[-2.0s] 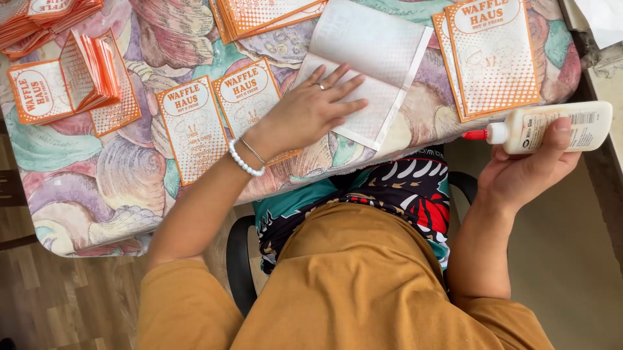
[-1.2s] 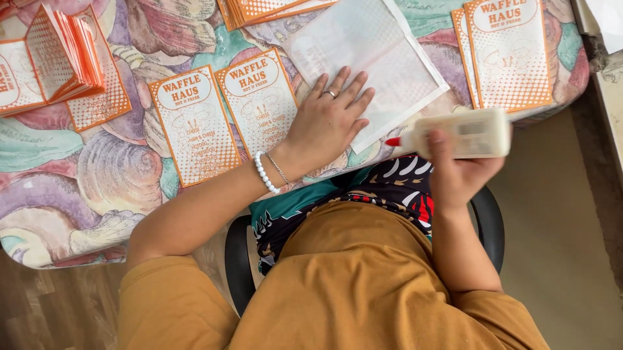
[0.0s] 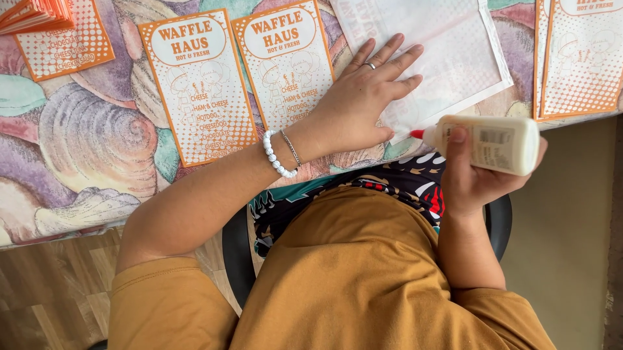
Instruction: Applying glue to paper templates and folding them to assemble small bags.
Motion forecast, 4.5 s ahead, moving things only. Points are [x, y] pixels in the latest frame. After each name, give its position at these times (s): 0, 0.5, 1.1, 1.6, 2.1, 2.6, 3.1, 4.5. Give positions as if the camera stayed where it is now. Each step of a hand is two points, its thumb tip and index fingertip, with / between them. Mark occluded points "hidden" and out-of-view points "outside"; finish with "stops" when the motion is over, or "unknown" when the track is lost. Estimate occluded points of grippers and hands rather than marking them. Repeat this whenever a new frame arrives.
white glue bottle with red tip: [482, 143] [504, 134] [516, 129] [536, 127] [567, 113] [566, 110] [576, 107] [615, 117]
left hand: [387, 132]/[419, 82] [386, 129]/[420, 82] [383, 130]/[418, 82] [384, 132]/[418, 82] [385, 134]/[418, 82] [385, 137]/[419, 84] [396, 121]/[415, 84] [394, 100]/[404, 85]
right hand: [459, 131]/[525, 132] [484, 121]/[548, 131] [497, 117]/[564, 140] [516, 115]/[585, 140] [545, 100]/outside [539, 95]/[621, 109] [547, 92]/outside [596, 100]/outside

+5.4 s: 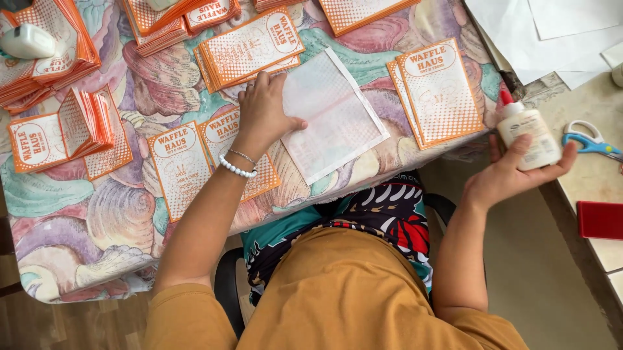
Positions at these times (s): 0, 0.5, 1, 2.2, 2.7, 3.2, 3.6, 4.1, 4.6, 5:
white glue bottle with red tip: [527, 134] [508, 118] stops
Waffle Haus paper bag template: [328, 117] [328, 118] [340, 135] [353, 191] [352, 192] [350, 190] [334, 195] [323, 199] [341, 187] [307, 180]
left hand: [306, 127]/[284, 75] [306, 125]/[289, 71] [339, 175]/[330, 120] [333, 196]/[330, 167] [325, 173]/[331, 164] [318, 171]/[324, 167] [313, 175]/[318, 167] [319, 183]/[316, 182] [311, 174]/[310, 175] [261, 158]/[261, 165]
right hand: [530, 135]/[569, 145] [513, 144]/[562, 141] [499, 199]/[542, 200] [392, 171]/[471, 129] [398, 167]/[474, 130] [393, 167]/[465, 129] [342, 191]/[363, 154] [330, 172]/[338, 181] [393, 154]/[394, 159] [330, 170]/[339, 126]

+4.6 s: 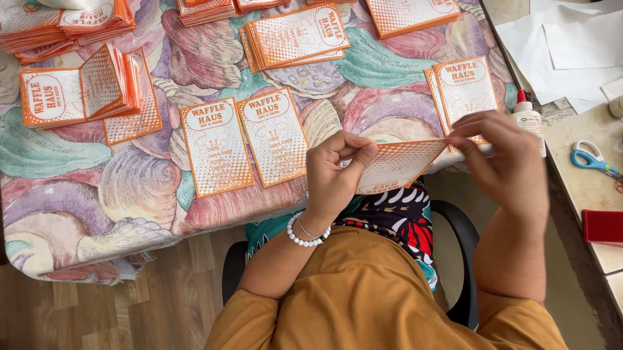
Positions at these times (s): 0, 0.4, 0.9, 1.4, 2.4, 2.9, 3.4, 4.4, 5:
Waffle Haus paper bag template: [399, 163] [365, 153] [364, 166] [390, 159] [396, 166] [389, 138] [375, 135] [385, 134] [384, 139]
left hand: [376, 146]/[372, 148] [325, 127]/[323, 134] [355, 159]/[353, 152] [333, 148]/[330, 146] [334, 147]/[333, 150] [359, 153]/[365, 132] [371, 164]/[364, 132] [366, 163]/[373, 132] [373, 160]/[370, 139]
right hand: [453, 136]/[453, 141] [391, 146]/[399, 107] [368, 154]/[372, 141] [436, 140]/[465, 111] [461, 141]/[496, 118] [421, 108]/[429, 93] [368, 148]/[361, 122] [407, 147]/[406, 115] [460, 152]/[450, 161]

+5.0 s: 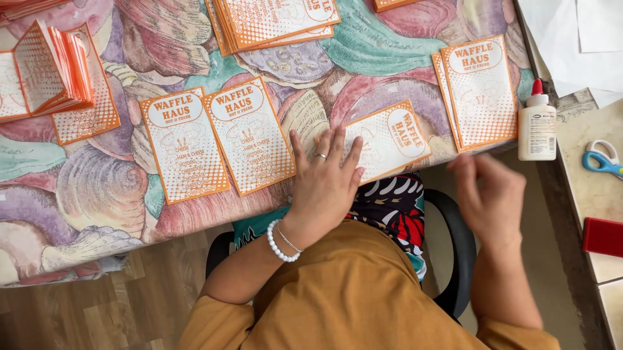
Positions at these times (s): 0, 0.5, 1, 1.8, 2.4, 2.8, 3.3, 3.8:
Waffle Haus paper bag template: [375, 146] [470, 124] [488, 98] [494, 102] [481, 92] stops
Waffle Haus paper bag template: [250, 136] [250, 136] [255, 133] [310, 130] [314, 128] [317, 129] [339, 136] [345, 131]
left hand: [363, 167]/[361, 140] [302, 185]/[294, 162] [290, 185]/[277, 160] [352, 170]/[350, 154] [358, 169]/[358, 156] [359, 168]/[358, 161] [353, 154]/[355, 131] [334, 202]/[324, 172]
right hand: [460, 158]/[449, 165] [486, 137]/[514, 112] [489, 107]/[520, 81] [377, 180]/[388, 156] [462, 151]/[463, 149] [467, 153]/[499, 126] [369, 202]/[371, 188] [346, 199]/[347, 166]

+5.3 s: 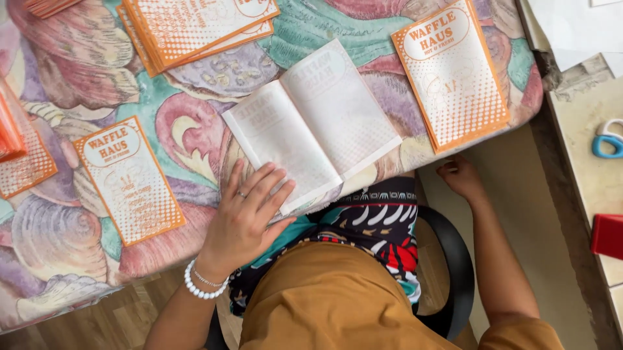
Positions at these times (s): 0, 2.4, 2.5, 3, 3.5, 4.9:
white glue bottle with red tip: hidden hidden [418, 233] [326, 199] [315, 216] [347, 201]
Waffle Haus paper bag template: [311, 126] [286, 129] [288, 132] [288, 122] [289, 122] [282, 124]
left hand: [295, 214]/[293, 183] [275, 192]/[261, 162] [277, 194]/[262, 161] [284, 197]/[264, 157] stops

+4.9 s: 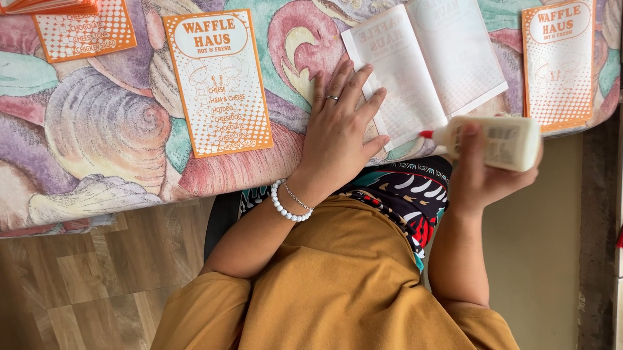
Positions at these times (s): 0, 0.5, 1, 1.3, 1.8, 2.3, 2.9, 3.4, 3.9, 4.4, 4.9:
white glue bottle with red tip: [490, 142] [514, 133] [511, 141] [512, 143] [590, 165] [594, 184] [554, 161] [476, 170] [446, 156] [463, 152] [505, 147]
Waffle Haus paper bag template: [424, 62] [425, 65] [426, 67] [426, 67] [434, 73] [424, 53] [427, 65] [424, 82] [418, 70] stops
left hand: [385, 139]/[385, 91] [385, 139]/[384, 92] [385, 139]/[384, 92] [385, 139]/[383, 94] [386, 101]/[397, 70] [380, 104]/[388, 77] [371, 128]/[374, 86] [375, 138]/[377, 108] [379, 138]/[375, 101] stops
right hand: [472, 125]/[517, 128] [502, 114]/[534, 124] [504, 120]/[533, 130] [505, 123]/[537, 132] [597, 151]/outside [604, 171]/[609, 165] [552, 144]/[561, 149] [464, 152]/[485, 150] [425, 141]/[455, 135] [445, 134]/[484, 135] [491, 128]/[528, 136]

